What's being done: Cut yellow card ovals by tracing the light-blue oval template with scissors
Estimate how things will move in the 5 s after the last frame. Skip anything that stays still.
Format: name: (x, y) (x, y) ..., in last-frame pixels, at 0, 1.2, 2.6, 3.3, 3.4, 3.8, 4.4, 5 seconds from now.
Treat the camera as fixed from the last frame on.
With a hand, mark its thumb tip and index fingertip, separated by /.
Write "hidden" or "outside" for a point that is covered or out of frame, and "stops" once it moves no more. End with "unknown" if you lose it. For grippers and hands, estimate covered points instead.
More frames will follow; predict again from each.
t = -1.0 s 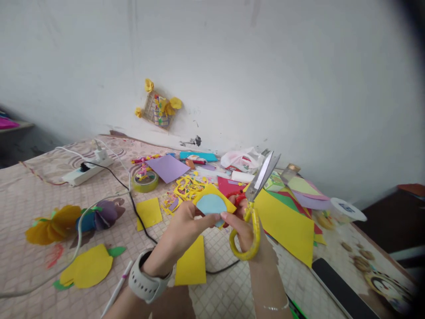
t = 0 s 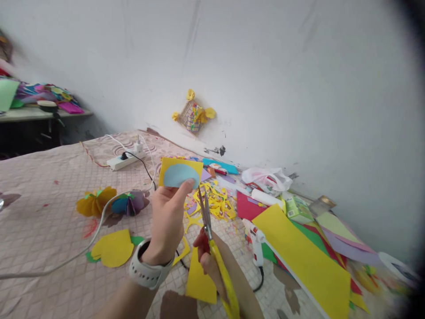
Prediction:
scissors with yellow and red handles: (211, 241) (229, 235) stops
light-blue oval template with yellow card: (181, 176) (211, 193) (207, 193) (204, 192) stops
left hand: (194, 184)/(191, 188) (222, 198)/(224, 202) (220, 196)/(223, 201) (216, 195)/(218, 196) (215, 195)/(217, 195) (214, 195)/(216, 198) stops
right hand: (195, 259)/(193, 250) (218, 245)/(205, 233) (217, 242)/(213, 248) (214, 242)/(217, 249) stops

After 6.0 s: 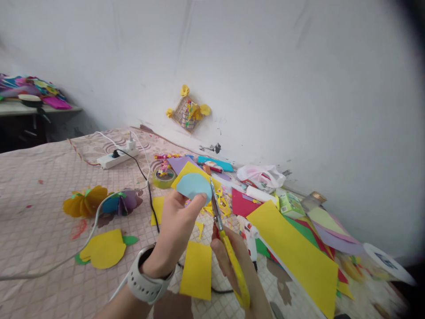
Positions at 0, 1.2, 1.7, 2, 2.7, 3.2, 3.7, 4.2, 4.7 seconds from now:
scissors with yellow and red handles: (221, 231) (276, 226) (274, 226) (238, 230) (231, 233) (225, 235) stops
light-blue oval template with yellow card: (195, 188) (235, 233) (232, 234) (196, 192) (186, 188) (202, 199) stops
left hand: (207, 192)/(207, 195) (235, 245)/(237, 250) (242, 238)/(239, 245) (207, 190)/(205, 195) (198, 184)/(199, 191) (214, 196)/(214, 205) stops
right hand: (206, 242)/(212, 249) (244, 229)/(250, 225) (240, 227)/(247, 225) (232, 237)/(218, 233) unknown

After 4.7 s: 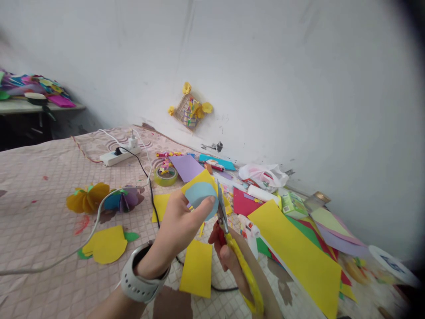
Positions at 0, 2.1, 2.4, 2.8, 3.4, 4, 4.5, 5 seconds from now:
scissors with yellow and red handles: (227, 234) (229, 235) hidden hidden hidden (228, 235) (274, 225) (272, 226)
light-blue oval template with yellow card: (202, 198) (200, 200) (197, 200) (196, 200) (196, 200) (196, 200) (220, 221) (231, 242)
left hand: (215, 196)/(212, 204) (214, 198)/(209, 205) (213, 199)/(208, 203) (210, 199)/(205, 202) (209, 200)/(204, 202) (209, 199)/(205, 201) (232, 223)/(225, 228) (236, 247)/(230, 249)
right hand: (218, 247)/(213, 246) (218, 243)/(221, 253) unknown

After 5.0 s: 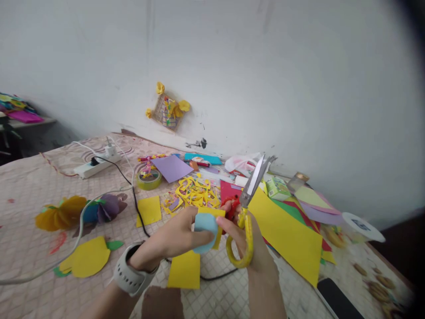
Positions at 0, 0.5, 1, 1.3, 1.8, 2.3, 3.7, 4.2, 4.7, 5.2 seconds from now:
scissors with yellow and red handles: (244, 209) (242, 210) (258, 206) (257, 207) (256, 208) (255, 208) (261, 206) stops
light-blue oval template with yellow card: (206, 231) (205, 220) (218, 216) (216, 217) (216, 213) (215, 213) (219, 209) stops
left hand: (210, 235)/(205, 238) (218, 221)/(216, 226) (209, 207)/(205, 209) (209, 208)/(204, 207) (209, 204)/(204, 210) (210, 202)/(201, 211) (216, 212)/(208, 222) stops
right hand: (217, 217)/(223, 213) (213, 214)/(222, 212) (228, 209)/(238, 211) (226, 211)/(235, 211) (223, 210)/(233, 211) (222, 209)/(232, 209) (227, 207)/(237, 208) stops

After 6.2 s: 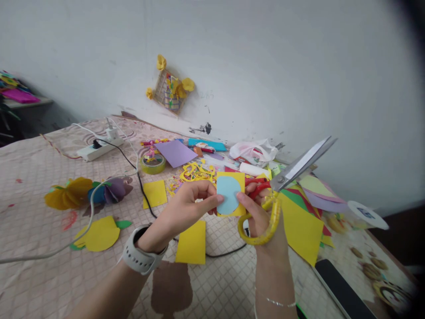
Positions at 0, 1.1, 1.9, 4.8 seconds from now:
scissors with yellow and red handles: (274, 191) (274, 191) (256, 195) hidden
light-blue oval template with yellow card: (228, 194) (228, 194) (211, 192) (184, 184)
left hand: (227, 197)/(217, 209) (226, 197)/(215, 206) (222, 192)/(217, 199) (199, 181)/(193, 189)
right hand: (237, 192)/(249, 194) (236, 193)/(247, 194) (226, 197)/(230, 199) unknown

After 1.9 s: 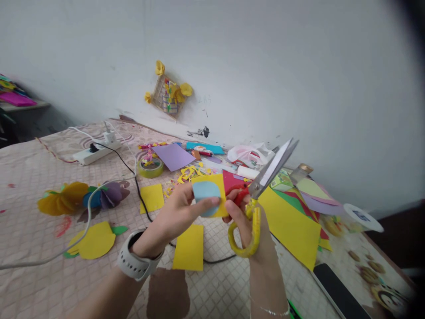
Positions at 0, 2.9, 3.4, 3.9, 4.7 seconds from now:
scissors with yellow and red handles: (253, 199) hidden hidden (209, 212) (211, 212)
light-blue oval template with yellow card: (208, 197) (181, 189) (179, 190) stops
left hand: (219, 197)/(214, 204) (197, 186)/(190, 194) (193, 188)/(188, 195) stops

